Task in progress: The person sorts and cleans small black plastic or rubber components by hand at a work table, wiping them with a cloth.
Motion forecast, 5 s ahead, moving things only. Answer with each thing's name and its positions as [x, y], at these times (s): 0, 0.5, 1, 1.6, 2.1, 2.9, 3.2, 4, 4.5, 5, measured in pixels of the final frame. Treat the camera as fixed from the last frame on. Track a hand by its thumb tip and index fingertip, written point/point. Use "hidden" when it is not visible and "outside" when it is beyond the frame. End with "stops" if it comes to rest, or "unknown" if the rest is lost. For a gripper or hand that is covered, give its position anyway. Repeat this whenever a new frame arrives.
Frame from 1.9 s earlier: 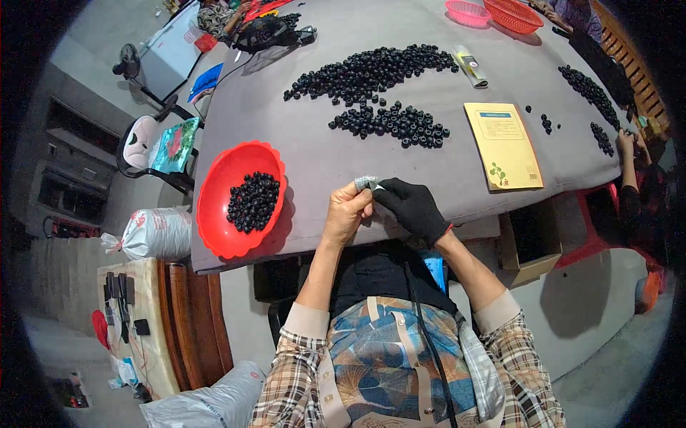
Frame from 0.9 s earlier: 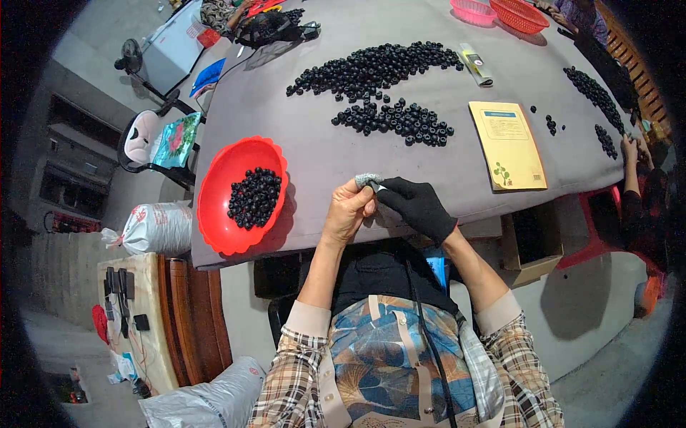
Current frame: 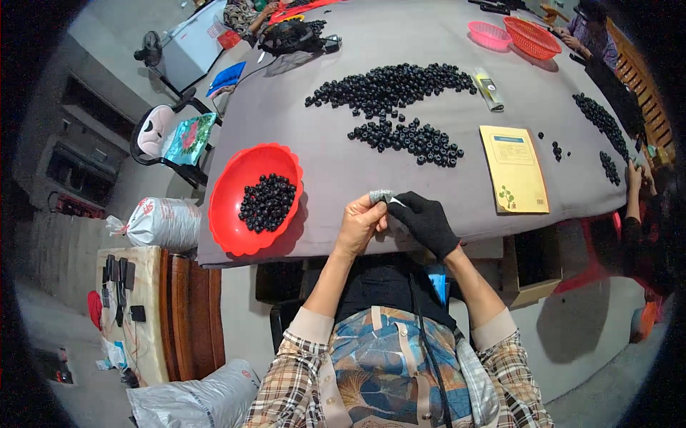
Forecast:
small knife with white handle: [394, 200] [398, 194] [417, 184] [427, 184] [428, 181] [408, 195] [406, 196] [399, 202] stops
left hand: [385, 203]/[390, 198] [277, 195]/[267, 180] [412, 179]/[415, 169] [453, 172]/[448, 164] [420, 190]/[421, 182] [399, 199]/[401, 191] [399, 200]/[405, 196] [390, 195]/[395, 190] [384, 198]/[388, 194] [382, 199]/[387, 195]
right hand: [398, 213]/[390, 206] [400, 209]/[398, 201] [418, 193]/[415, 189] [425, 191]/[424, 188] [425, 190]/[423, 187] [403, 204]/[405, 195] [403, 205]/[404, 196] [399, 206]/[398, 196] [398, 212]/[395, 204] [396, 211]/[393, 202]

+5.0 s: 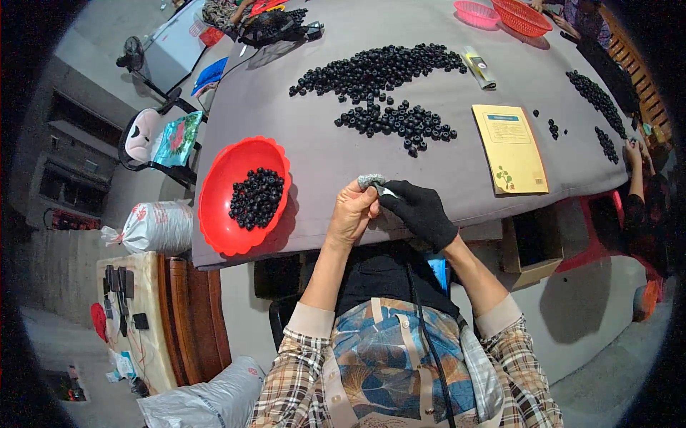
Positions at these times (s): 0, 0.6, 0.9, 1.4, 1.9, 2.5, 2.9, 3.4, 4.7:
small knife with white handle: [387, 192] [385, 192] [384, 192] [387, 192] [385, 193] [386, 190] [386, 190] [408, 186] [383, 97]
left hand: [373, 187]/[378, 182] [374, 189]/[378, 183] [375, 189]/[379, 185] [375, 189]/[380, 184] [373, 189]/[378, 181] [371, 191]/[376, 185] [256, 192]/[253, 181] [338, 137]/[335, 128] [366, 112]/[367, 101]
right hand: [389, 199]/[385, 189] [388, 203]/[383, 191] [390, 204]/[381, 194] [390, 203]/[383, 192] [387, 204]/[383, 193] [392, 204]/[380, 193] [386, 207]/[384, 194] [395, 196]/[394, 184] [378, 103]/[375, 95]

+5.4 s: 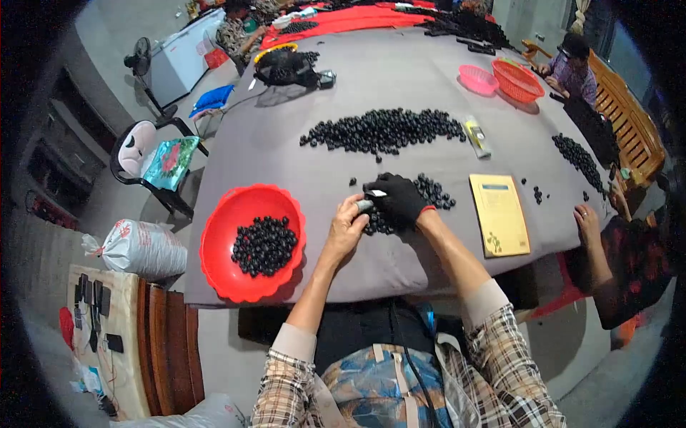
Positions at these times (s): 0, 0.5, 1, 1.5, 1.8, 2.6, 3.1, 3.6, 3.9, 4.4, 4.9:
small knife with white handle: [377, 194] [422, 205] [413, 221] [421, 236] [442, 224] [426, 229] [408, 240] [408, 238] [405, 242] [399, 246] [394, 249]
left hand: [367, 218]/[369, 207] [370, 229]/[369, 212] [363, 225]/[369, 211] [346, 222]/[343, 208] [348, 237]/[345, 227] [364, 227]/[370, 224] [384, 236]/[388, 238] [394, 249]/[395, 235] [386, 246]/[388, 237] stops
right hand: [377, 199]/[376, 193] [417, 207]/[416, 195] [411, 226]/[409, 209] [417, 231]/[415, 217] [427, 220]/[424, 214] [413, 229]/[415, 219] [397, 244]/[399, 229] [397, 248]/[395, 235] [395, 251]/[393, 236] [399, 252]/[395, 239] [396, 257]/[393, 243]

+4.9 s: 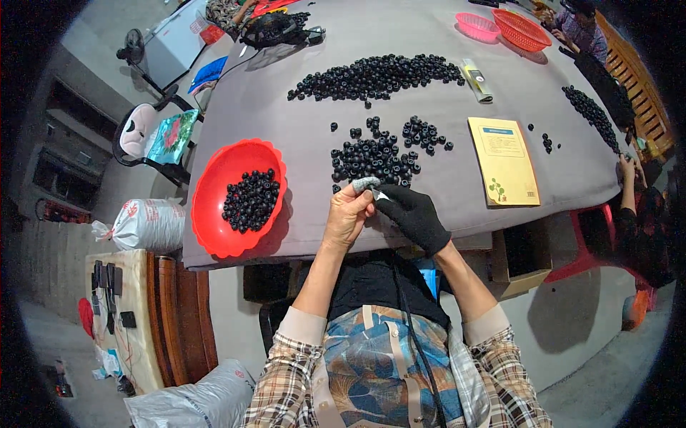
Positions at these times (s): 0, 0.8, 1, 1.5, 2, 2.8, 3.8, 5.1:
left hand: [371, 191]/[373, 182] [371, 191]/[375, 184] [372, 191]/[377, 185] [372, 193]/[377, 184] [370, 192]/[374, 183] [353, 198]/[356, 189] [340, 189]/[334, 186] [375, 190]/[378, 190]

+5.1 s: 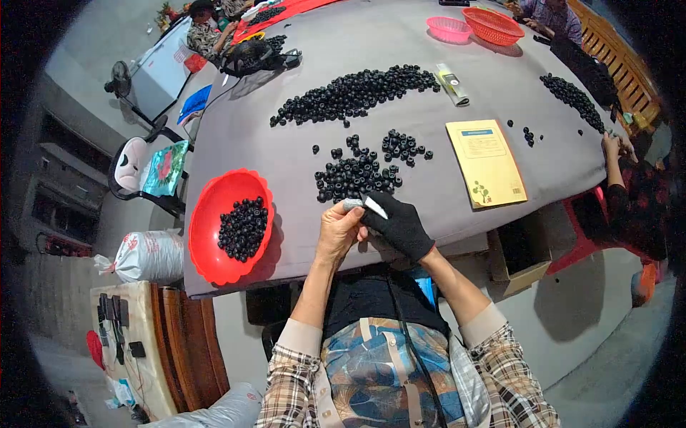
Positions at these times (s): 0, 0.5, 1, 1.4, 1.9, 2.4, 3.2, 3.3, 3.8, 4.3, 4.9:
small knife with white handle: [375, 208] [377, 205] [376, 203] [366, 209] stops
right hand: [367, 213]/[368, 198] [371, 209]/[373, 195] [372, 208]/[370, 196] [370, 218]/[366, 205] [367, 221]/[362, 208] stops

